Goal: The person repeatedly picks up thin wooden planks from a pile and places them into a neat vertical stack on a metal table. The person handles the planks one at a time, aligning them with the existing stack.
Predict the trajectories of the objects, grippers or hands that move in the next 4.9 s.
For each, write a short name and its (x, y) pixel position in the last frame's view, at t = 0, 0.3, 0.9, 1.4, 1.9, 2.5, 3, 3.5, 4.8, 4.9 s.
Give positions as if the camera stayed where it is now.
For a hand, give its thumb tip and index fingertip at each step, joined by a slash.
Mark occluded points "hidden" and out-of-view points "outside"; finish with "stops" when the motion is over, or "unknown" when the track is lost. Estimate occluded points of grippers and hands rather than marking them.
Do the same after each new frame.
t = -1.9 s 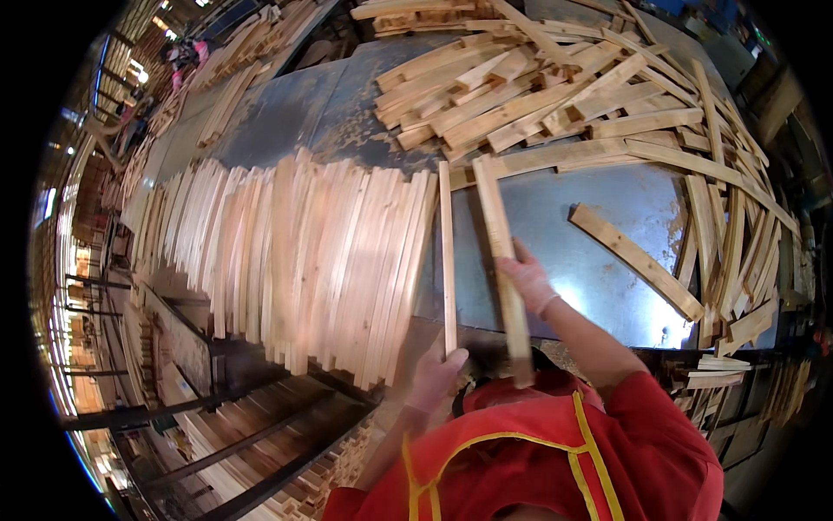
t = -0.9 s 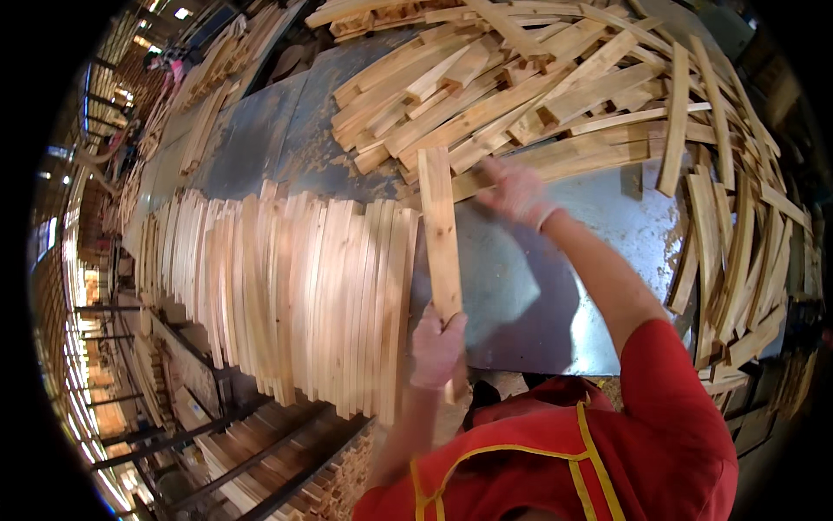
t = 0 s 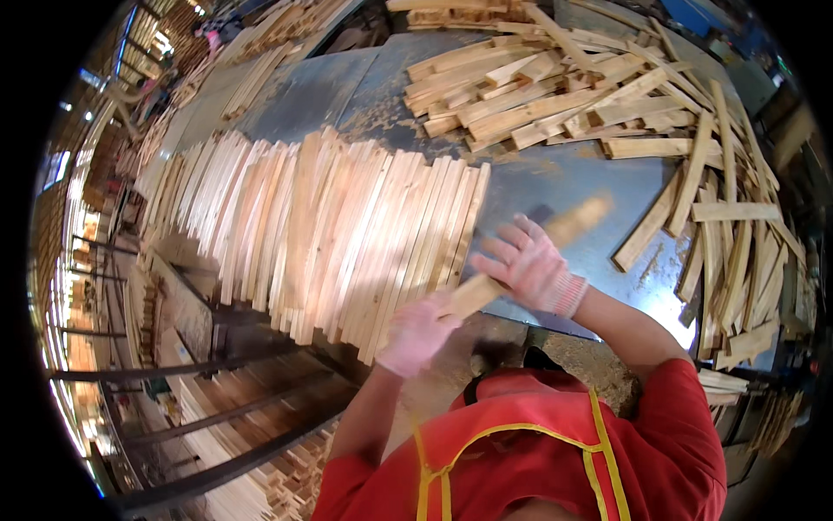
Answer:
light wooden plank: (521, 260) (391, 242) hidden hidden hidden hidden hidden hidden hidden hidden
tan wooden plank: (651, 219) (651, 219) (615, 238) (533, 260) (466, 251) (465, 241) hidden hidden hidden hidden
light wooden plank: (690, 172) (690, 172) (690, 172) (690, 172) (690, 172) (627, 183) (607, 222) (571, 270) (460, 271) hidden
light wooden plank: hidden hidden (748, 200) (748, 200) (748, 200) (748, 200) (637, 179) (571, 167) (474, 270) hidden
light wooden plank: (661, 147) (661, 147) (661, 147) (661, 147) (661, 147) (661, 147) (661, 147) (661, 147) (571, 193) (564, 189)
left hand: (462, 321)/(441, 283) (382, 301)/(364, 288) (550, 311)/(540, 267) (532, 293)/(525, 277) (468, 306)/(457, 271) (469, 302)/(461, 272) (559, 288)/(544, 251) (550, 340)/(531, 311) (396, 293)/(379, 264) (398, 296)/(380, 265)
right hand: (510, 281)/(490, 248) (568, 269)/(562, 233) (580, 262)/(577, 242) (601, 215)/(608, 199) (598, 211)/(602, 185) (583, 215)/(580, 202) (621, 185)/(619, 168) (622, 188)/(619, 173) (589, 205)/(572, 174) (581, 208)/(569, 174)

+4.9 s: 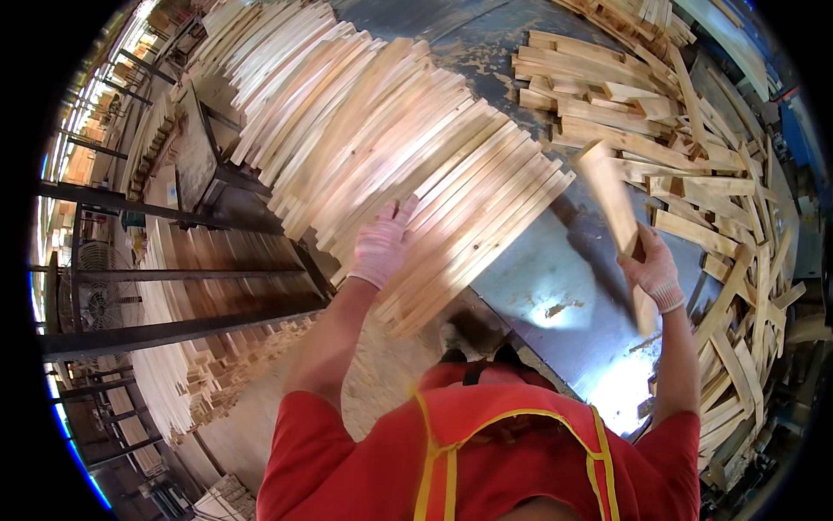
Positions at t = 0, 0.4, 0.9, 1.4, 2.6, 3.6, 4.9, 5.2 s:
light wooden plank: (621, 232) (511, 270) (500, 259) (500, 259) hidden hidden hidden hidden
light wooden plank: hidden hidden hidden (653, 282) (542, 269) (521, 249) hidden hidden
thin wooden plank: hidden hidden (669, 317) (637, 305) (524, 237) hidden hidden hidden
pair of light wooden planks: hidden hidden hidden hidden (683, 261) (665, 239) (550, 290) (514, 259)
left hand: (408, 236)/(407, 197) (384, 213)/(380, 169) (373, 320)/(373, 317) (351, 280)/(376, 288) (460, 313)/(462, 271) (479, 299)/(494, 265) (550, 326)/(536, 280) (502, 289)/(518, 251)
right hand: (621, 257)/(628, 220) (542, 247)/(538, 254) (660, 278)/(685, 269) (620, 315)/(627, 308) (549, 293)/(563, 244) (660, 254)/(676, 228) (509, 353)/(535, 332) (641, 319)/(646, 313)

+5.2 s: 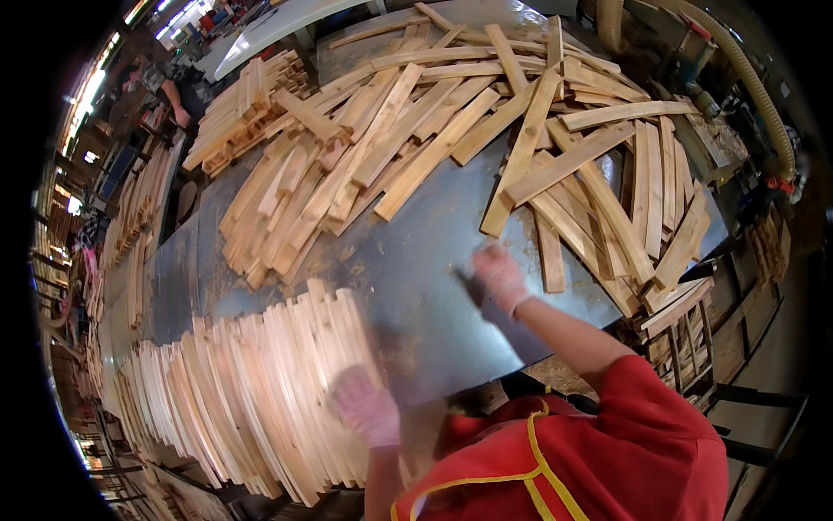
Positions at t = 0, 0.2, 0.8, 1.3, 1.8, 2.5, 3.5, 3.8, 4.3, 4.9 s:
light wooden plank: (570, 163) (546, 170) (401, 298) (259, 432) hidden hidden hidden hidden hidden hidden
tan wooden plank: (582, 234) (582, 234) (469, 310) (388, 362) (377, 377) (377, 377) hidden hidden hidden hidden
yellowish wooden plank: (523, 150) (523, 150) (523, 150) (523, 150) (548, 230) (485, 270) (373, 376) hidden hidden hidden
light wooden plank: hidden hidden hidden hidden (551, 165) (449, 250) (387, 370) (389, 367) hidden hidden
light wooden plank: hidden hidden hidden hidden hidden (600, 130) (600, 130) (603, 186) (533, 243) (425, 335)
light wooden plank: hidden hidden hidden hidden hidden (542, 162) (542, 162) (542, 162) (551, 162) (512, 256)
left hand: (383, 389)/(352, 366) (379, 393)/(347, 372) (445, 346)/(441, 342) (310, 428)/(298, 419) (330, 423)/(300, 412) (469, 332)/(443, 303) (437, 429)/(405, 409) (487, 386)/(457, 354) (511, 325)/(489, 290) (474, 414)/(443, 400)
right hand: (470, 274)/(470, 263) (501, 190)/(504, 191) (468, 370)/(456, 359) (423, 396)/(415, 363) (514, 244)/(533, 211) (513, 212)/(493, 193) (515, 226)/(533, 205) (579, 232)/(596, 210) (568, 168)/(553, 135) (501, 247)/(502, 246)

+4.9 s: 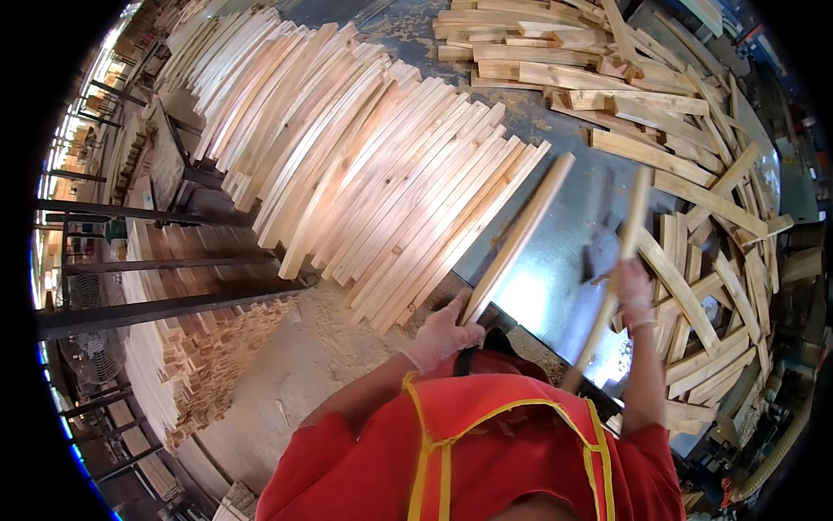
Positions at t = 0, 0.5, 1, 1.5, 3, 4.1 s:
light wooden plank: (518, 238) (476, 242) (476, 242) hidden hidden hidden
light wooden plank: (618, 274) (489, 248) (489, 248) hidden hidden hidden
thin wooden plank: (677, 287) (677, 287) (665, 243) (496, 237) (504, 213) hidden
light wooden plank: hidden hidden hidden hidden (682, 310) (429, 141)
left hand: (482, 331)/(467, 293) (378, 330)/(362, 307) (375, 327)/(386, 329) (449, 279)/(440, 239) (467, 316)/(482, 274) (392, 236)/(385, 209)
right hand: (622, 260)/(617, 260) (564, 256)/(571, 230) (662, 251)/(668, 239) (508, 230)/(514, 225) (672, 302)/(691, 306) (492, 277)/(512, 246)

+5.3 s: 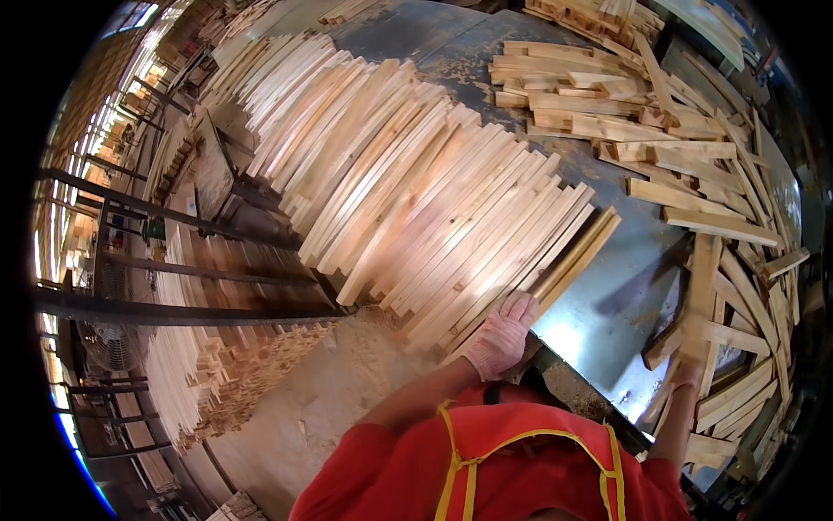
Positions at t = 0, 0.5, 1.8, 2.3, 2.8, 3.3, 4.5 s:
tan wooden plank: (553, 287) (530, 285) (528, 291) hidden hidden hidden hidden
light wooden plank: (700, 306) (632, 263) (554, 292) (543, 290) (540, 288) (536, 286) hidden
knotted wooden plank: hidden hidden (389, 209) (369, 187) (359, 171) (349, 162) (349, 162)
left hand: (521, 333)/(531, 300) (410, 265)/(407, 224) (344, 282)/(331, 279) (309, 238)/(303, 250) (355, 255)/(375, 263) (407, 210)/(385, 187) (400, 318)/(400, 316)
right hand: (689, 331)/(688, 328) (523, 298)/(523, 295) (548, 309)/(564, 290) (536, 297)/(552, 275) (526, 299)/(543, 280) (655, 255)/(671, 232) (590, 245)/(596, 246)

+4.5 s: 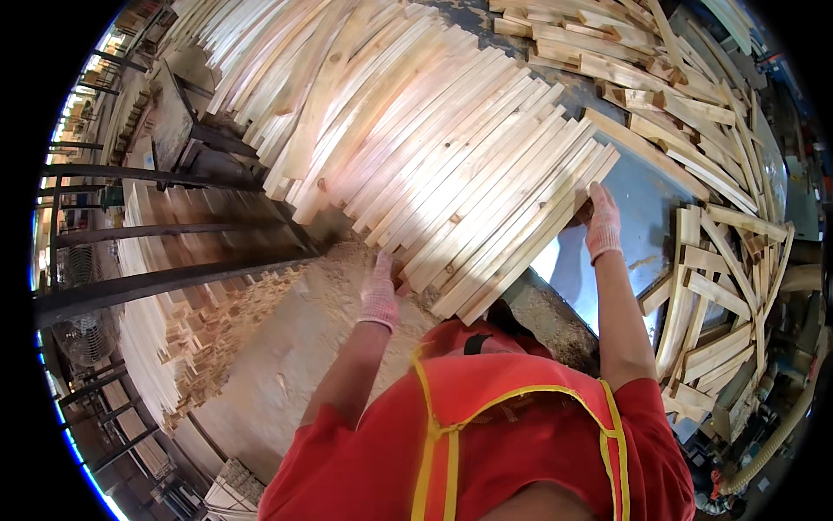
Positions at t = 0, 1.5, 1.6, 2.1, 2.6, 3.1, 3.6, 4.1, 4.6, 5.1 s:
yellowish wooden plank: hidden hidden hidden hidden (522, 213) (570, 246) (556, 237) (493, 156) hidden hidden
brownish wooden plank: hidden hidden hidden (484, 175) (484, 175) (484, 175) (478, 161) (467, 143) hidden hidden
left hand: (386, 255)/(384, 253) (459, 195)/(480, 171) (454, 190)/(476, 169) (444, 309)/(441, 315) (452, 326)/(447, 300) (407, 248)/(421, 249) (458, 220)/(458, 192) (486, 212)/(458, 163) (362, 166)/(346, 122) (519, 166)/(504, 148)
right hand: (592, 183)/(595, 185) (552, 256)/(588, 229) (549, 257)/(582, 232) (551, 250)/(565, 215) (522, 196)/(534, 191) (549, 257)/(577, 235) (537, 245)/(567, 230) (479, 193)/(482, 184) (574, 110)/(582, 100) (599, 197)/(607, 180)

